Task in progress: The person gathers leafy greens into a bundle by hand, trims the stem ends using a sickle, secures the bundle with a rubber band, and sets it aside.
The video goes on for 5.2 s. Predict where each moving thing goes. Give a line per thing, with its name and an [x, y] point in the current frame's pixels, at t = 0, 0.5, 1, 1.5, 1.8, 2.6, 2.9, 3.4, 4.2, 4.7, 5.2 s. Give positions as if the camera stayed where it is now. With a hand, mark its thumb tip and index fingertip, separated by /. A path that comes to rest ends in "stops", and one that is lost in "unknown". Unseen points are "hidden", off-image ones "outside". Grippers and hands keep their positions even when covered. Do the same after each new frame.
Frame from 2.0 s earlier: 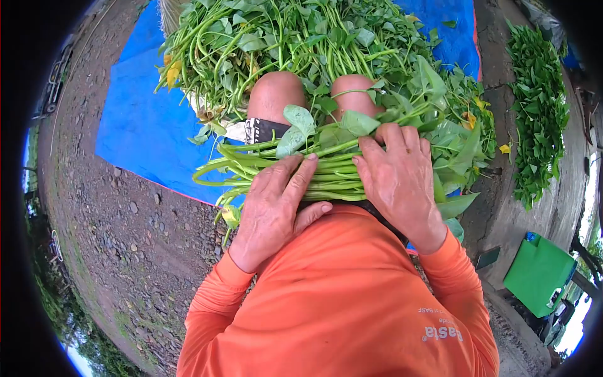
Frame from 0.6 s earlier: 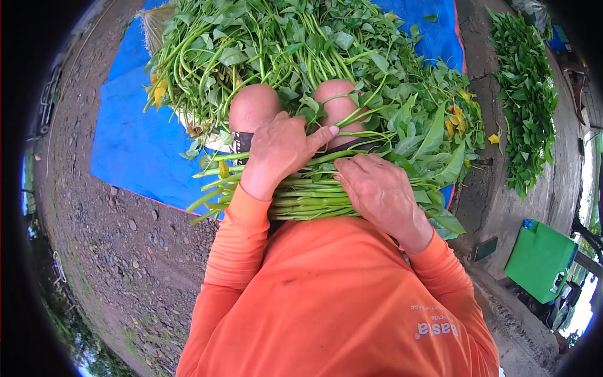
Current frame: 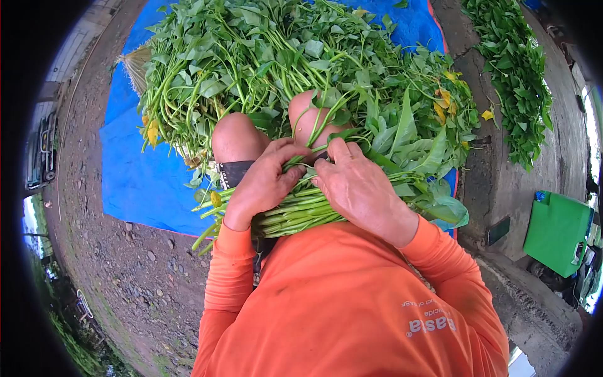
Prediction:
bundle of leafy green stems: [316, 196] [318, 194] [329, 193] [318, 199] [317, 195] [307, 188] [299, 162] [285, 166] [311, 166] [299, 187] [309, 187]
left hand: [297, 169]/[307, 157] [304, 133]/[300, 145] [323, 171]/[320, 175] [326, 176]/[316, 174] [322, 179]/[328, 177] [314, 179]/[328, 172] [299, 138]/[285, 131] [294, 137]/[283, 121] [293, 162]/[304, 126] [284, 191]/[292, 140] [291, 193]/[285, 160]
right hand: [323, 178]/[326, 166] [333, 180]/[339, 168] [350, 131]/[352, 107] [336, 209]/[329, 191] [329, 216]/[328, 202] [329, 201]/[323, 193] [317, 178]/[306, 162] [305, 187]/[293, 166] [296, 256]/[255, 247] [320, 182]/[296, 141] [341, 172]/[308, 146]

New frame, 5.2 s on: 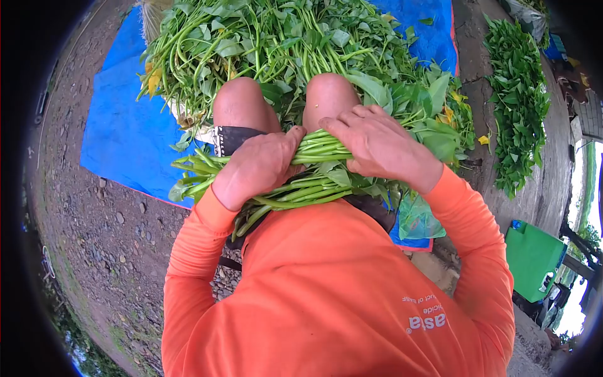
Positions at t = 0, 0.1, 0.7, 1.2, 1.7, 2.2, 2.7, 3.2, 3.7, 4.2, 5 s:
bundle of leafy green stems: [320, 165] [321, 167] [322, 161] [340, 164] [341, 156] [359, 157] [358, 162] [332, 171] [334, 168] [327, 160] [229, 73]
left hand: [300, 168]/[301, 134] [301, 171]/[300, 137] [286, 197]/[269, 154] [337, 165]/[319, 136] [334, 177]/[320, 139] [313, 196]/[310, 156] [310, 204]/[314, 163] [270, 213]/[238, 178] [240, 222]/[229, 191] [229, 167]/[231, 131] [240, 79]/[233, 13]
right hand: [355, 157]/[329, 125] [352, 161]/[327, 129] [361, 148]/[336, 127] [363, 168]/[341, 126] [383, 139]/[365, 119] [436, 129]/[440, 93] [418, 160]/[419, 152] [264, 206]/[267, 165] [279, 212]/[271, 175] [282, 170]/[271, 137] [235, 131]/[216, 29]

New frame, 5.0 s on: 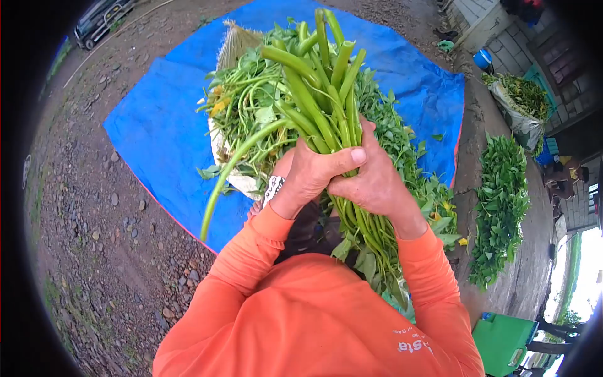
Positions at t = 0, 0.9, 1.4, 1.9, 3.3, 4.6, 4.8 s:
bundle of leafy green stems: [341, 146] [364, 228] [360, 217] [358, 226] [381, 227] [402, 233] [405, 232]
sickle with black handle: [378, 291] [378, 291] [378, 291] [378, 291] [378, 291] [429, 280] [436, 282]
left hand: [359, 155]/[350, 110] [373, 251]/[374, 236] [359, 236]/[359, 223] [367, 254]/[373, 224] [371, 244]/[376, 231] [403, 248]/[400, 232] [402, 248]/[401, 233]
right hand: [329, 179]/[340, 115] [395, 228]/[390, 236] [397, 211]/[399, 204] [387, 198]/[383, 193] [400, 211]/[395, 196] [412, 303]/[410, 302] [415, 304]/[411, 302]

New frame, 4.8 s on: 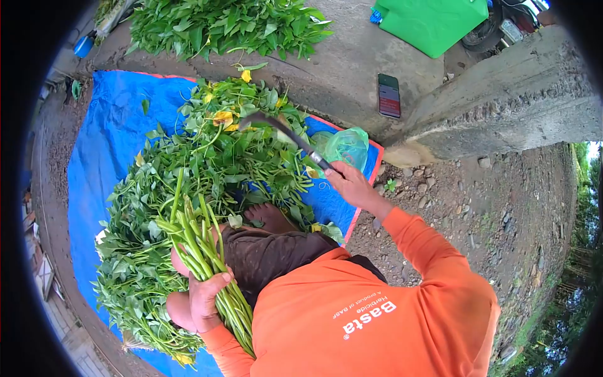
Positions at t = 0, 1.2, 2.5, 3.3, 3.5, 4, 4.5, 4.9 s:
bundle of leafy green stems: [209, 264] [217, 269] [202, 317] [209, 322] [204, 317] [204, 360] [208, 338] [202, 335]
sickle with black handle: [294, 139] [237, 230] [268, 202] stops
left hand: [226, 276]/[214, 255] [237, 276]/[230, 250] [183, 297]/[180, 272] [194, 308]/[185, 294] [215, 310]/[199, 302] [199, 360]/[183, 334] [213, 338]/[214, 316] [206, 327]/[201, 313]
right hand: [325, 174]/[325, 171] [275, 227]/[267, 208] [179, 280]/[180, 282] [168, 296]/[154, 276] [166, 301]/[154, 279] [181, 319]/[178, 308] [171, 332]/[159, 313] [161, 327]/[152, 299]

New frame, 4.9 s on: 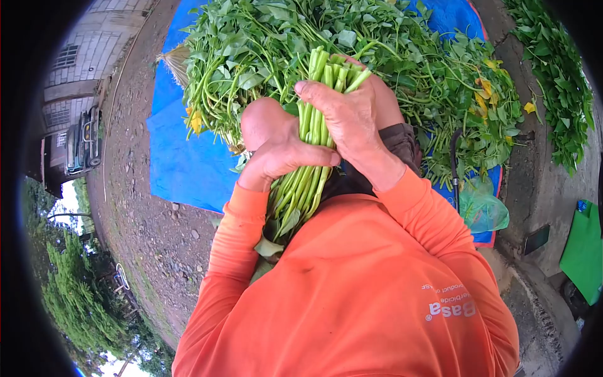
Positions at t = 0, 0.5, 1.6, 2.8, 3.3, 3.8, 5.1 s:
bundle of leafy green stems: [311, 156] [266, 154] [268, 149] [232, 175] [253, 172] [259, 160] [360, 146]
left hand: [332, 158]/[337, 141] [272, 141]/[288, 111] [274, 133]/[283, 100] [237, 162]/[257, 137] [245, 143]/[261, 119] [259, 145]/[269, 126] [364, 175]/[362, 150]
right hand: [297, 91]/[322, 65] [281, 113]/[295, 116] [286, 94]/[296, 101] [276, 94]/[272, 82] [274, 157]/[279, 158] [268, 159]/[279, 171] [544, 235]/[548, 251]

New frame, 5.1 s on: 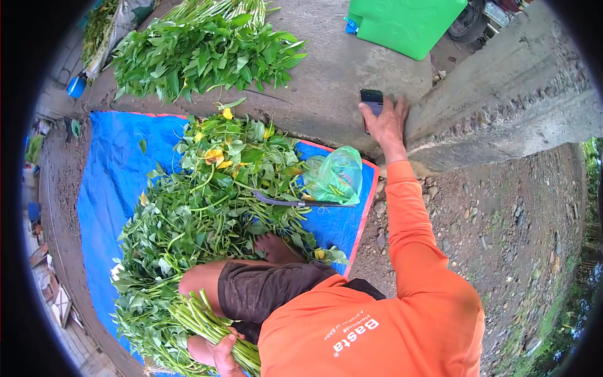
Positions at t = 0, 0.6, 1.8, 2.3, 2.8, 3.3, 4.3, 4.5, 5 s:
left hand: [234, 338]/[224, 325] [233, 335]/[222, 323] [236, 330]/[231, 325] stops
right hand: [363, 107]/[388, 96] [363, 104]/[386, 96] [344, 180]/[346, 179] [341, 179]/[340, 174] [350, 171]/[346, 167] [352, 185]/[349, 168] [359, 207]/[354, 199] [341, 192]/[336, 188] [385, 112]/[383, 96]

